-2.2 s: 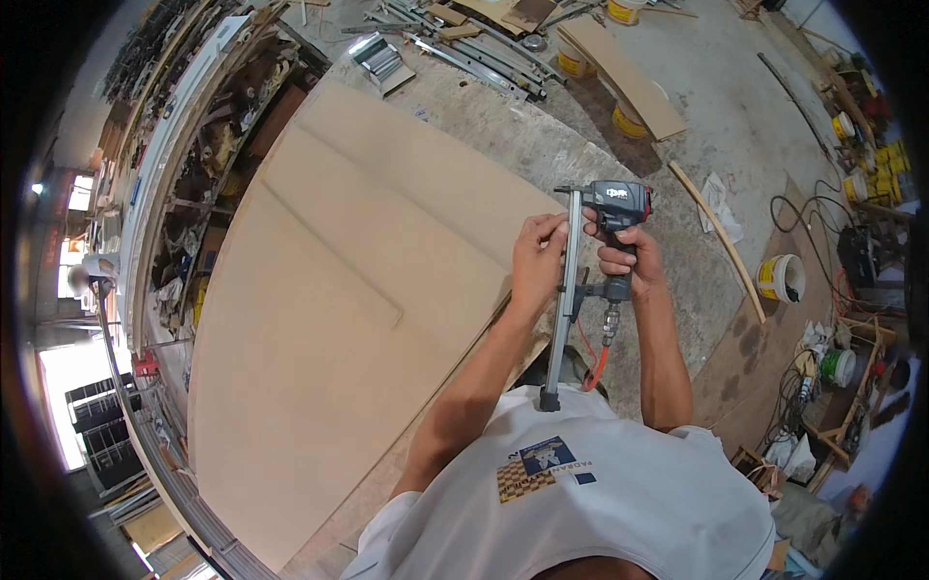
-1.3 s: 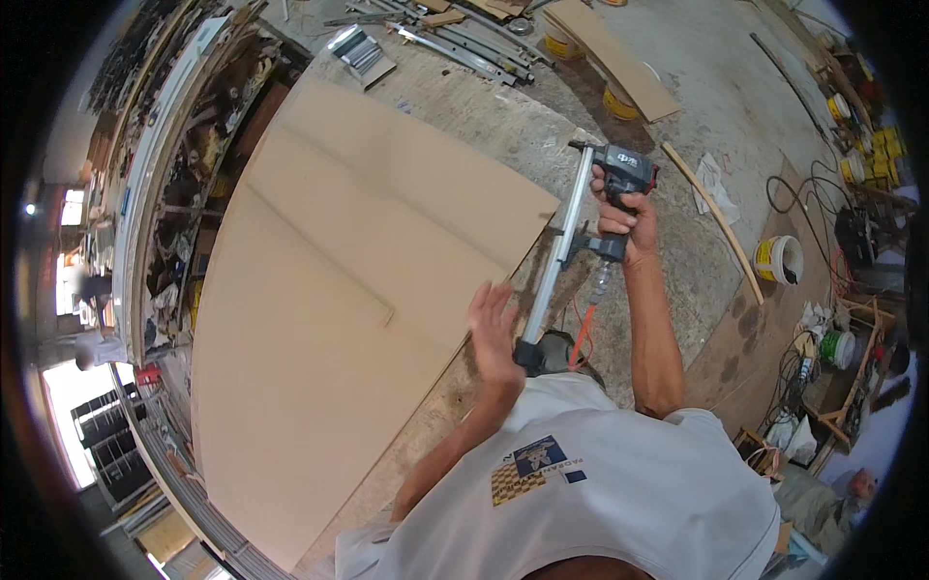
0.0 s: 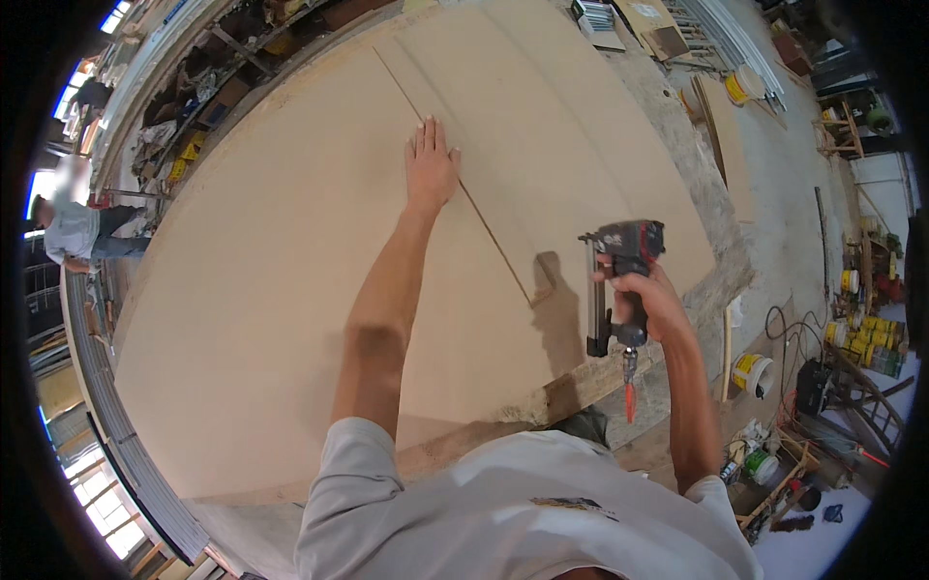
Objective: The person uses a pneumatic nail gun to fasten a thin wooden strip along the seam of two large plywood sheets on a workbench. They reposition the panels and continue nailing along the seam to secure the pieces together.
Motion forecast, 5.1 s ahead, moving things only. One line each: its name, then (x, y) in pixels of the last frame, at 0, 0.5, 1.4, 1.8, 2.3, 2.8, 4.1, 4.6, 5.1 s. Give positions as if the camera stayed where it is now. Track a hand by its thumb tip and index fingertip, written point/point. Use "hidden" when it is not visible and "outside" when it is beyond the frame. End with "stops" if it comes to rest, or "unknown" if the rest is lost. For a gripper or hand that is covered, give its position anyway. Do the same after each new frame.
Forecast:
pneumatic nail gun: (627, 264) (536, 165) (519, 177) (483, 154) (481, 154) (481, 156) (484, 161) stops
thin wooden strip: (464, 174) (449, 160) (444, 160) (424, 159) (426, 164) (425, 165) (401, 139) (398, 128) (394, 115)
left hand: (453, 147)/(436, 122) (459, 153)/(441, 126) (442, 145)/(422, 124) (442, 150)/(427, 128) (446, 154)/(430, 127) (452, 160)/(433, 126) (429, 129)/(416, 109) (425, 120)/(411, 101) (420, 110)/(404, 91)
right hand: (618, 281)/(607, 261) (525, 182)/(526, 178) (508, 193)/(510, 190) (473, 171)/(472, 168) (471, 168)/(471, 164) (472, 173)/(473, 169) (475, 179)/(474, 175) (478, 181)/(476, 176) (483, 188)/(478, 183)

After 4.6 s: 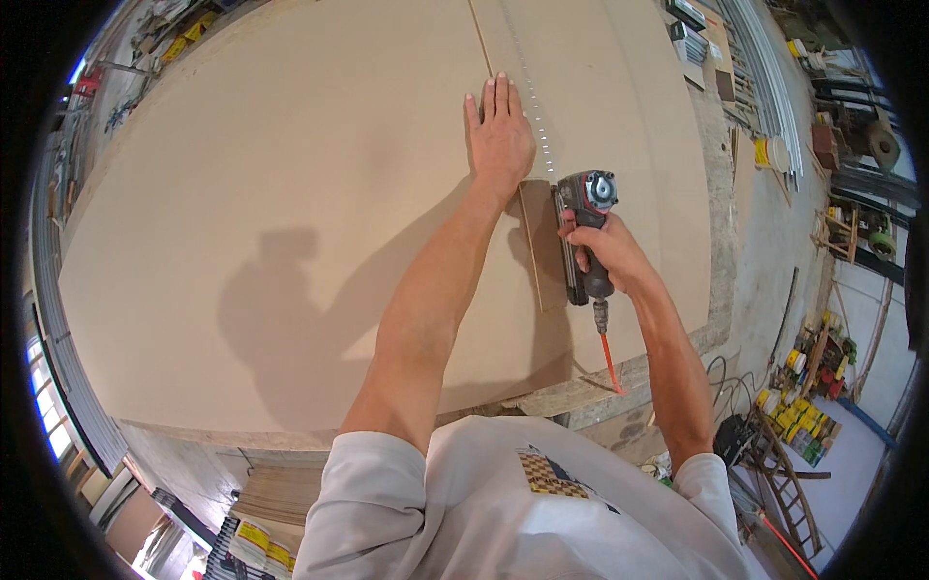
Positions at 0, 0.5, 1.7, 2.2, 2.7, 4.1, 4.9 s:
pneumatic nail gun: (586, 217) (587, 220) (583, 232) (583, 239) (582, 246) (609, 329) (609, 302)
thin wooden strip: (523, 148) (520, 130) (512, 99) (508, 95) (511, 97) (492, 116) (497, 119)
left hand: (520, 116)/(510, 83) (516, 99)/(505, 66) (506, 66)/(497, 39) (503, 60)/(495, 34) (506, 62)/(497, 37) (499, 72)/(488, 46) (510, 71)/(490, 42)
right hand: (572, 235)/(569, 225) (573, 243)/(567, 232) (568, 251)/(566, 246) (569, 263)/(569, 259) (567, 273)/(562, 259) (593, 349)/(594, 350) (591, 320)/(592, 323)

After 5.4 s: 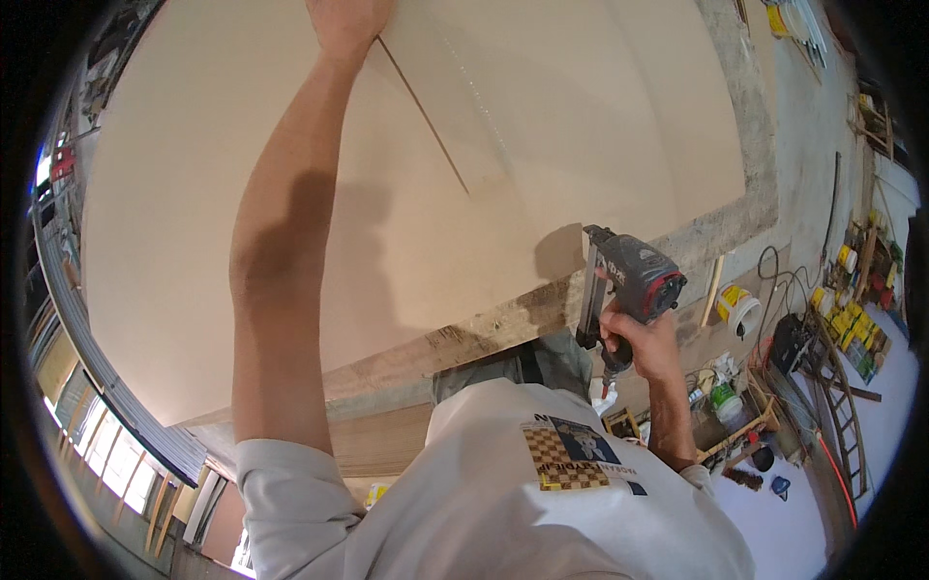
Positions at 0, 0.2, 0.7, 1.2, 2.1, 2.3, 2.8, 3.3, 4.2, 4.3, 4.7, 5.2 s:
pneumatic nail gun: (631, 281) (643, 298) (631, 332) (629, 334) (644, 333) (647, 333) (647, 331) (647, 335) (649, 340) (648, 341) (650, 345) (644, 337)
thin wooden strip: (395, 38) (401, 49) (409, 62) (389, 75) (438, 141) (438, 145) (433, 139) (436, 145) (443, 149) (440, 151) (443, 150) (445, 160)
left hand: outside outside outside outside (472, 144)/(426, 108) (472, 145)/(427, 109) (464, 143)/(418, 109) (463, 146)/(417, 110) (465, 136)/(417, 102) (465, 135)/(417, 103) (464, 131)/(414, 101) (457, 137)/(418, 100)
right hand: (605, 316)/(602, 278) (615, 331)/(613, 289) (607, 363)/(605, 328) (604, 369)/(605, 364) (620, 367)/(619, 356) (620, 364)/(620, 360) (622, 365)/(619, 348) (620, 365)/(623, 366) (621, 376)/(622, 331) (620, 377)/(621, 331) (621, 374)/(623, 375) (616, 364)/(621, 368)

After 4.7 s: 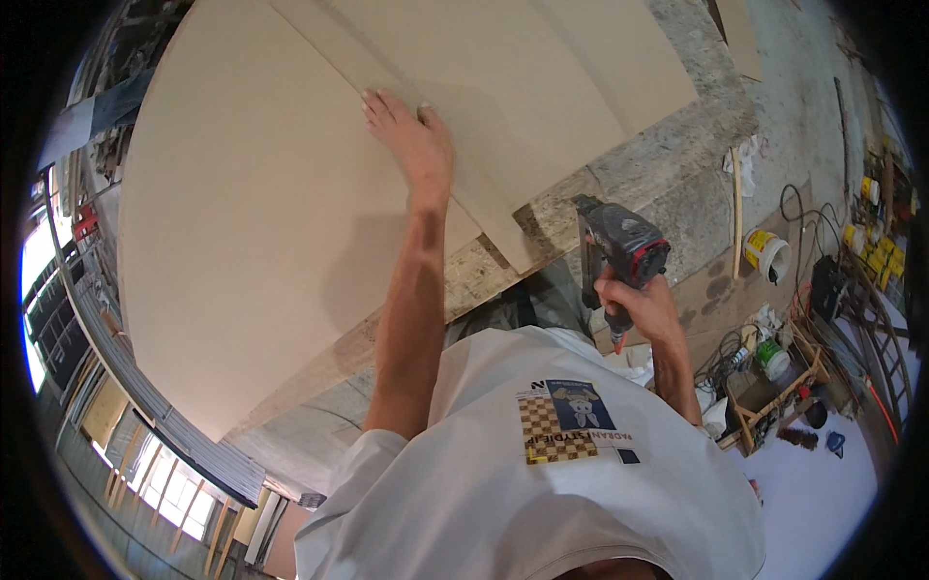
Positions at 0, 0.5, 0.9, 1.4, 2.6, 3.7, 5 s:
pneumatic nail gun: (623, 249) (612, 240) (554, 193) (547, 257) (523, 257) (509, 162) (505, 165)
thin wooden strip: (411, 125) (413, 131) (410, 124) (410, 121) (389, 98) (400, 103) (397, 92)
left hand: (423, 107)/(380, 93) (418, 112)/(381, 91) (416, 116)/(388, 93) (417, 115)/(394, 94) (366, 36)/(312, 32) (358, 50)/(338, 27) (360, 45)/(346, 26)
right hand: (600, 282)/(604, 284) (591, 271)/(598, 275) (540, 219)/(554, 236) (539, 289)/(546, 265) (527, 286)/(528, 262) (498, 190)/(508, 196) (499, 195)/(500, 188)

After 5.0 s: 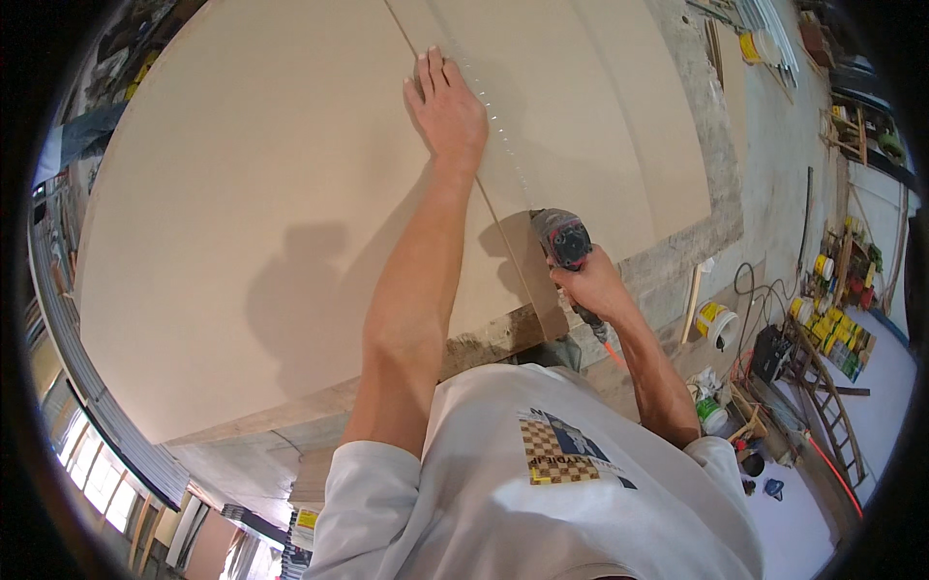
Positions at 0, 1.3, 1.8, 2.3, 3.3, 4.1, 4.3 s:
pneumatic nail gun: (563, 246) (567, 281) (570, 299) (571, 318) (561, 276) (555, 239) (555, 230)
right hand: (554, 272)/(553, 265) (563, 310)/(565, 293) (567, 326)/(569, 310) (568, 341)/(569, 318) (555, 304)/(558, 283) (549, 264)/(558, 261) (548, 256)/(558, 259)

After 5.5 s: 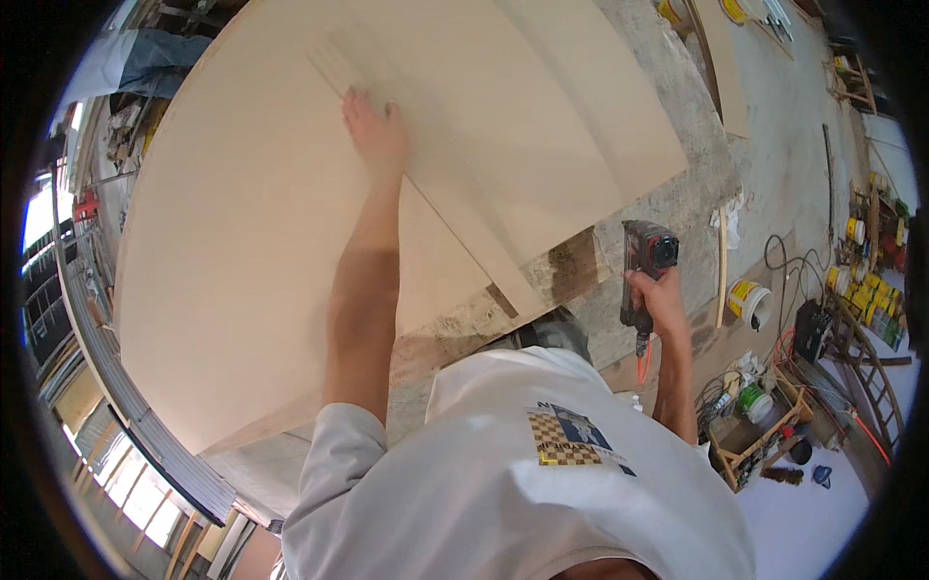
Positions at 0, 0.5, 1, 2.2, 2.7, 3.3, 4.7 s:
pneumatic nail gun: (649, 261) (650, 270) (667, 283) (658, 240) (701, 185) (698, 164) (693, 205)
thin wooden strip: (417, 177) (389, 246) (491, 203) (636, 96) (636, 96) (636, 96) hidden
large plywood sheet: (276, 225) (276, 225) (276, 225) (276, 225) (276, 225) (276, 225) (202, 335)
narrow plywood panel: (501, 101) (501, 101) (501, 101) (501, 101) (501, 101) (501, 101) (393, 91)
left hand: (390, 105)/(362, 93) (327, 187)/(300, 185) (461, 138)/(426, 120) (385, 14)/(353, 5) outside (521, 299)/(513, 257) (288, 391)/(292, 388)
right hand: (630, 271)/(637, 285) (630, 279)/(635, 293) (649, 294)/(650, 288) (640, 265)/(646, 249) (690, 196)/(695, 208) (691, 172)/(713, 162) (581, 225)/(611, 205)

